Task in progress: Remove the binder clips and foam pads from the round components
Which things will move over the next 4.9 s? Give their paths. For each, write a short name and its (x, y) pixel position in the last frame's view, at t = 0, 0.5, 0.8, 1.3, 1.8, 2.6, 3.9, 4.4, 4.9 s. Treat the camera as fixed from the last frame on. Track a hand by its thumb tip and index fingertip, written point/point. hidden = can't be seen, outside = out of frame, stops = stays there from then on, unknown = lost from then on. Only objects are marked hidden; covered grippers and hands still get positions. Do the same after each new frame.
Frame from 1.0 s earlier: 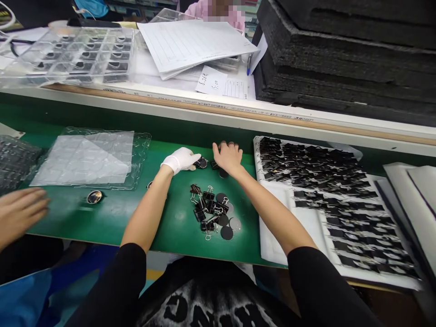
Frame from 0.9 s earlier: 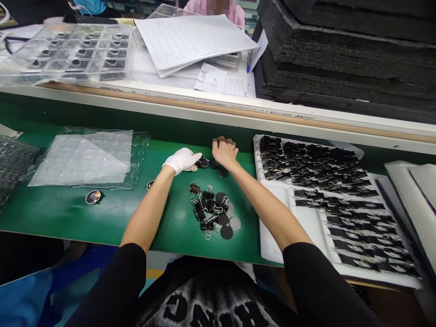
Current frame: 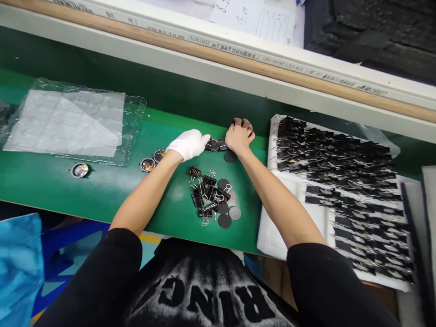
round component with foam pad and binder clips: (215, 144) (216, 144) (219, 137) (275, 191) (337, 213) (335, 211) (333, 212) (321, 210) (325, 214)
black binder clip: (223, 145) (223, 144) (228, 136) (275, 185) hidden hidden hidden hidden hidden
left hand: (210, 136)/(201, 151) (212, 137)/(203, 150) (209, 129)/(210, 140) (264, 191)/(251, 180) (343, 222)/(317, 205) (333, 212)/(311, 202) (260, 209)/(243, 201) (224, 212)/(221, 204) (201, 206)/(206, 193)
right hand: (233, 126)/(233, 120) (234, 125)/(235, 120) (243, 114)/(227, 119) (280, 200)/(278, 180) (299, 232)/(293, 222) (324, 241)/(337, 239) (316, 223)/(328, 210) (325, 211)/(317, 206) (327, 217)/(330, 206)

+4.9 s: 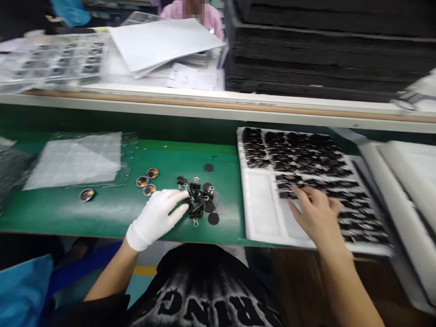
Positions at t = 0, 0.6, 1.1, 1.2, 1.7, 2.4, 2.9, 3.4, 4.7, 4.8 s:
round metal-rimmed component: (153, 173) (153, 173) (153, 172) (154, 170) (202, 176) (233, 162) (227, 175) (227, 184) (217, 167) (213, 167)
round metal-rimmed component: (87, 194) (105, 197) (131, 196) (136, 196) stops
black round foam pad: (208, 167) (208, 167) (206, 168) (207, 167) (203, 175) (232, 162) (225, 175) (225, 185) (216, 168) (212, 168)
black binder clip: hidden hidden hidden hidden hidden hidden (221, 167) (217, 179) (197, 166) (197, 166)
left hand: (183, 204)/(187, 194) (115, 203)/(108, 196) (160, 175)/(147, 173) (161, 173)/(150, 172) (203, 179)/(200, 167) (212, 191)/(203, 190) (211, 164)/(204, 176) (216, 186)/(201, 184) (200, 140)/(196, 144) (200, 140)/(197, 145)
right hand: (290, 197)/(288, 187) (226, 198)/(221, 194) (204, 174)/(200, 163) (205, 172)/(201, 166) (206, 172)/(205, 172) (234, 160)/(232, 158) (225, 176)/(222, 170) (227, 188)/(222, 182) (211, 175)/(213, 164) (209, 175)/(209, 164)

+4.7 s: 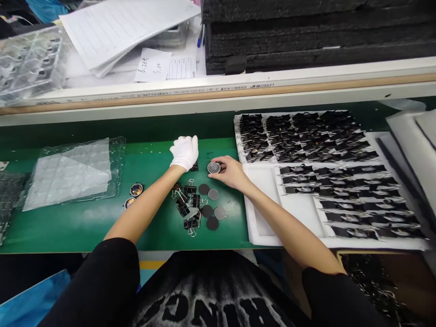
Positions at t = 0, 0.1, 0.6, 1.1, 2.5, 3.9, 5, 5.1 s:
round metal-rimmed component: (214, 167) (210, 167) (204, 165) (202, 165) (173, 154) (196, 167) (260, 191) (272, 198)
black round foam pad: (214, 167) (210, 167) (204, 165) (202, 165) (174, 154) (197, 167) hidden hidden
black binder clip: (194, 166) (194, 166) (195, 166) (195, 166) (165, 157) (190, 169) (250, 189) (262, 194)
black binder clip: hidden hidden hidden hidden (195, 171) (204, 165) (271, 188) (284, 198)
left hand: (194, 137)/(191, 142) (194, 138)/(192, 143) (190, 139)/(190, 144) (191, 139)/(189, 145) (158, 146)/(162, 160) (184, 157)/(188, 178) (255, 196)/(240, 194) (267, 204)/(249, 200)
right hand: (208, 176)/(210, 163) (207, 175)/(206, 163) (203, 172)/(199, 161) (200, 172)/(195, 161) (196, 167)/(198, 171) (205, 142)/(206, 140) (267, 195)/(264, 187) (281, 203)/(277, 197)

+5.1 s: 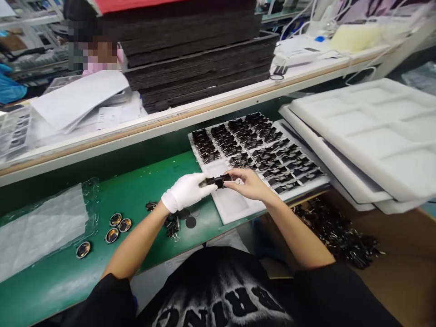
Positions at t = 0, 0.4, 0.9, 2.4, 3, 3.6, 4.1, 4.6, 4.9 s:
round metal-rimmed component: (218, 182) (240, 177) (242, 179) (246, 175) (250, 181) (252, 178) (251, 178) (253, 179) (247, 180)
left hand: (216, 187)/(207, 190) (246, 178)/(234, 178) (249, 179)/(236, 180) (250, 180)/(242, 179) (159, 207)/(159, 199) (164, 215)/(165, 205) (169, 215)/(170, 206) (169, 217)/(171, 207) (145, 218)/(142, 206)
right hand: (224, 183)/(223, 180) (264, 195)/(263, 188) (257, 196)/(253, 190) (262, 193)/(261, 182) (254, 185)/(252, 174) (259, 177)/(259, 172) (258, 177)/(258, 171) (263, 180)/(264, 168) (248, 188)/(248, 183)

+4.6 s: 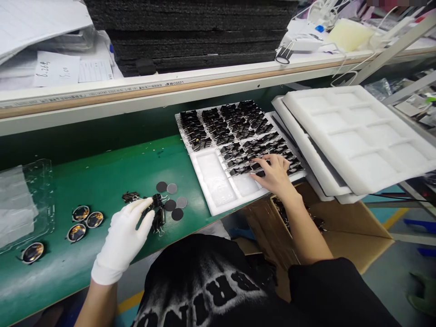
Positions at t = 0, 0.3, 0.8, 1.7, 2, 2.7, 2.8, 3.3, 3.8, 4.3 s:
round metal-rimmed component: (95, 219) (95, 219) (95, 219) (95, 219) (96, 224) (134, 198) (141, 195) (160, 180) (164, 176) (159, 191)
round metal-rimmed component: (32, 252) (32, 252) (34, 259) (80, 238) (79, 238) stops
black round foam pad: (172, 188) (172, 188) (171, 193) (174, 186) (156, 188) (145, 186) (142, 192) (161, 179) (165, 176) (160, 191)
black binder clip: hidden hidden (128, 202) (128, 202) (128, 202) hidden hidden hidden (136, 199) (151, 187)
left hand: (152, 212)/(153, 200) (119, 214)/(114, 200) (6, 265)/(7, 263) (51, 238)/(55, 227) (106, 225)/(90, 214) (139, 203)/(129, 194) (148, 196)/(139, 189) (157, 186)/(152, 174) (130, 195)/(134, 194) (140, 176)/(147, 175)
right hand: (252, 171)/(253, 160) (239, 179)/(238, 175) (184, 203)/(174, 195) (172, 181)/(181, 190) (153, 182)/(164, 193) (152, 191)/(145, 189) (156, 195)/(144, 197) (158, 180)/(159, 179) (163, 174)/(163, 172) (157, 189)/(155, 188)

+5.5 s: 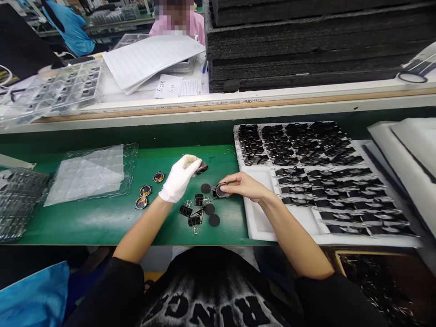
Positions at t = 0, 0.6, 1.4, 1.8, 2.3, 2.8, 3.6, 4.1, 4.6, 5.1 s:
round metal-rimmed component: (222, 190) (222, 187) (229, 169) (240, 167) (224, 185) (224, 185) (239, 192) (245, 198) (320, 218) (311, 211)
black round foam pad: (222, 189) (222, 186) (229, 168) (239, 167) (224, 185) (224, 185) (239, 191) (245, 196) hidden hidden
black binder clip: (202, 167) (214, 183) (224, 171) (241, 169) (221, 178) (218, 178) (250, 188) (257, 200) (338, 221) (325, 212)
black binder clip: hidden (224, 206) (224, 206) (225, 203) (220, 195) (214, 186) (234, 194) (237, 197) (308, 217) (296, 209)
left hand: (203, 160)/(200, 163) (215, 187)/(198, 191) (217, 175)/(217, 185) (226, 200)/(214, 201) (212, 183)/(198, 192) (214, 190)/(199, 194) (232, 199)/(217, 206) (235, 197)/(228, 205) (247, 226)/(252, 216) (239, 228)/(243, 218)
right hand: (220, 191)/(217, 188) (220, 192)/(217, 187) (231, 165)/(229, 167) (242, 156)/(240, 161) (223, 184)/(216, 186) (226, 184)/(219, 186) (242, 198)/(236, 195) (256, 215)/(262, 171) (312, 218)/(308, 213) (303, 210)/(303, 206)

